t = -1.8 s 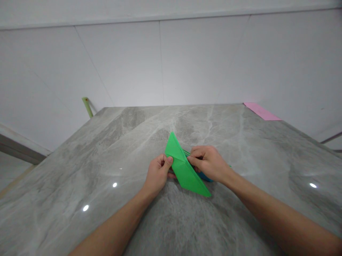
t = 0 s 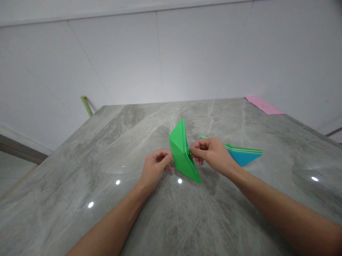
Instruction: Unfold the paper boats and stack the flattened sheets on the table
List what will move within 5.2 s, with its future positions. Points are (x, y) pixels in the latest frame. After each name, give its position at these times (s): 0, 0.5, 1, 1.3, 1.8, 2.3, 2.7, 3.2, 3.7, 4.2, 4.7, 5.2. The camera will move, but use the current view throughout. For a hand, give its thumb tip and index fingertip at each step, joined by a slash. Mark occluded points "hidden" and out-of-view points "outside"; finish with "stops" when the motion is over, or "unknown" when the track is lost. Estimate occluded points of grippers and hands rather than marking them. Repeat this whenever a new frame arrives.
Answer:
green paper boat: (188, 152) (188, 153) (192, 152) (194, 147) (186, 154) (186, 154) (195, 144) (180, 170) (190, 201) (206, 218) (199, 208) (188, 189)
green paper boat: (181, 156) (182, 156) (175, 154) (176, 158) (175, 145) stops
green paper boat: hidden hidden (188, 154) (189, 151) (181, 157) (181, 158) (170, 149) (160, 166) stops
left hand: (175, 154)/(173, 159) (174, 157)/(172, 163) (166, 157)/(166, 160) (169, 152)/(169, 155) (175, 157)/(171, 163) (174, 158)/(170, 163) (164, 152)/(160, 157) (180, 167)/(169, 143) (182, 170)/(187, 160) (197, 186)/(202, 172) (194, 191)/(195, 180) (177, 181)/(182, 169)
right hand: (191, 152)/(192, 156) (191, 155)/(191, 156) (195, 150)/(198, 153) (195, 147)/(200, 150) (189, 152)/(192, 156) (188, 154)/(191, 157) (199, 140)/(206, 145) (186, 167)/(181, 173) (193, 180)/(189, 177) (195, 179)/(205, 191) (202, 181)/(212, 190) (191, 191)/(196, 167)

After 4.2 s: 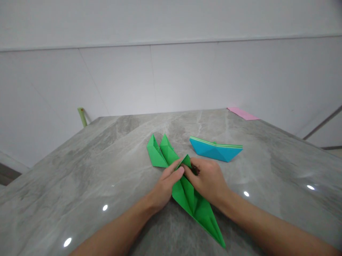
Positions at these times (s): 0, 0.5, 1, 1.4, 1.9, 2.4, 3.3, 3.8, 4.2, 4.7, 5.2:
green paper boat: (193, 199) (186, 190) (176, 176) (180, 174) (183, 172) (180, 174) (175, 170) (174, 176) (180, 161) (186, 160) (189, 176)
left hand: (184, 169)/(189, 160) (182, 176)/(183, 167) (167, 171)/(171, 160) (171, 160)/(172, 154) (178, 168)/(174, 159) (168, 169)/(162, 148) (162, 156)/(158, 159) (162, 158)/(165, 160) (167, 163)/(169, 166) (155, 149)/(152, 153) (168, 164)/(171, 160)
right hand: (183, 167)/(192, 177) (187, 162)/(197, 172) (179, 175)/(183, 156) (186, 161)/(185, 167) (186, 159)/(187, 166) (188, 165)/(190, 175) (181, 174)/(186, 183) (182, 179)/(188, 189) (186, 166)/(187, 173) (207, 150)/(204, 151) (208, 161)/(190, 152)

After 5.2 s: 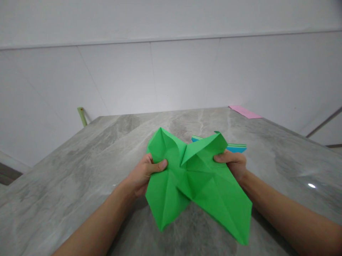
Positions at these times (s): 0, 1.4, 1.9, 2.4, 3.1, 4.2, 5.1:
green paper boat: (193, 178) (189, 181) (202, 222) (189, 228) (190, 227) (190, 217) (200, 230)
left hand: (172, 166)/(175, 160) (149, 159)/(153, 160) (198, 248)/(201, 203) (172, 207)/(170, 178) (145, 234)/(140, 236) (176, 238)/(171, 198) (171, 193)/(172, 177)
right hand: (214, 161)/(194, 153) (216, 151)/(209, 153) (222, 181)/(214, 167) (193, 209)/(194, 176) (205, 198)/(209, 171) (204, 227)/(196, 185) (181, 153)/(182, 154)

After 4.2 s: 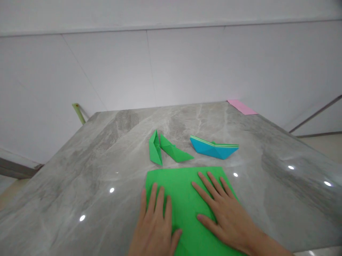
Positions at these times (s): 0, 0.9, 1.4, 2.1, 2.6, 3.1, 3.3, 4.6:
green paper boat: (188, 210) (196, 222) (196, 219) stops
green paper boat: (175, 151) (172, 149) (171, 152) (177, 158) (175, 159) (176, 161) (176, 160) (173, 157)
left hand: (177, 224)/(172, 194) (172, 191)/(173, 177) (171, 149)/(169, 146) (176, 157)/(175, 150) (174, 158)/(178, 154) (175, 160)/(179, 156) (174, 159)/(177, 154) (166, 152)/(169, 150)
right hand: (198, 215)/(193, 184) (180, 155)/(181, 155) (176, 162)/(179, 168) (178, 160)/(183, 157) (176, 163)/(183, 158) (178, 160)/(184, 156) (176, 160)/(185, 158) (193, 155)/(198, 162)

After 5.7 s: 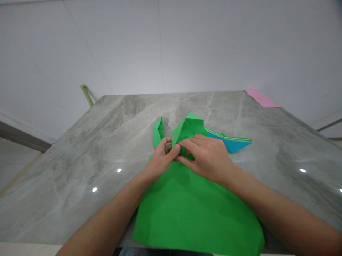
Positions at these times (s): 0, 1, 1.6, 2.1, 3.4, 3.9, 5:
green paper boat: (188, 134) (186, 143) (190, 145) (193, 145) (189, 140) stops
left hand: (180, 144)/(177, 143) (181, 148)/(182, 142) (176, 142)/(179, 134) (181, 150)/(179, 132) (179, 151)/(183, 135) (178, 151)/(183, 135) (182, 158)/(180, 132)
right hand: (177, 156)/(183, 152) (189, 148)/(187, 149) (190, 141)/(194, 141) (193, 138)/(200, 147) (182, 151)/(185, 143) (183, 151)/(184, 152) (181, 147)/(179, 149)

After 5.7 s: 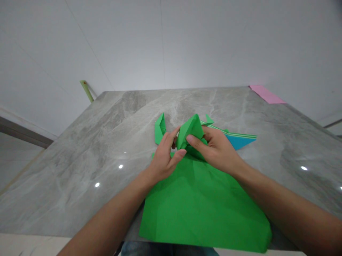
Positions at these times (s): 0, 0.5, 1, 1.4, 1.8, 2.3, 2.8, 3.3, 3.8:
green paper boat: (191, 135) (190, 135) (197, 144) (201, 145) (203, 148) (192, 147) (187, 144) (192, 147) (204, 137)
left hand: (185, 150)/(182, 127) (177, 145)/(178, 127) (165, 132)/(183, 130) (183, 147)/(200, 149) (188, 152)/(196, 147) (192, 149)/(194, 147) (186, 149)/(190, 142) (176, 144)/(178, 133) (179, 150)/(180, 132)
right hand: (186, 137)/(182, 142) (181, 153)/(185, 157) (187, 146)/(188, 155) (193, 135)/(198, 150) (199, 125)/(202, 138) (183, 139)/(186, 142) (188, 139)/(191, 137) (197, 136)/(202, 142) (220, 125)/(219, 130)

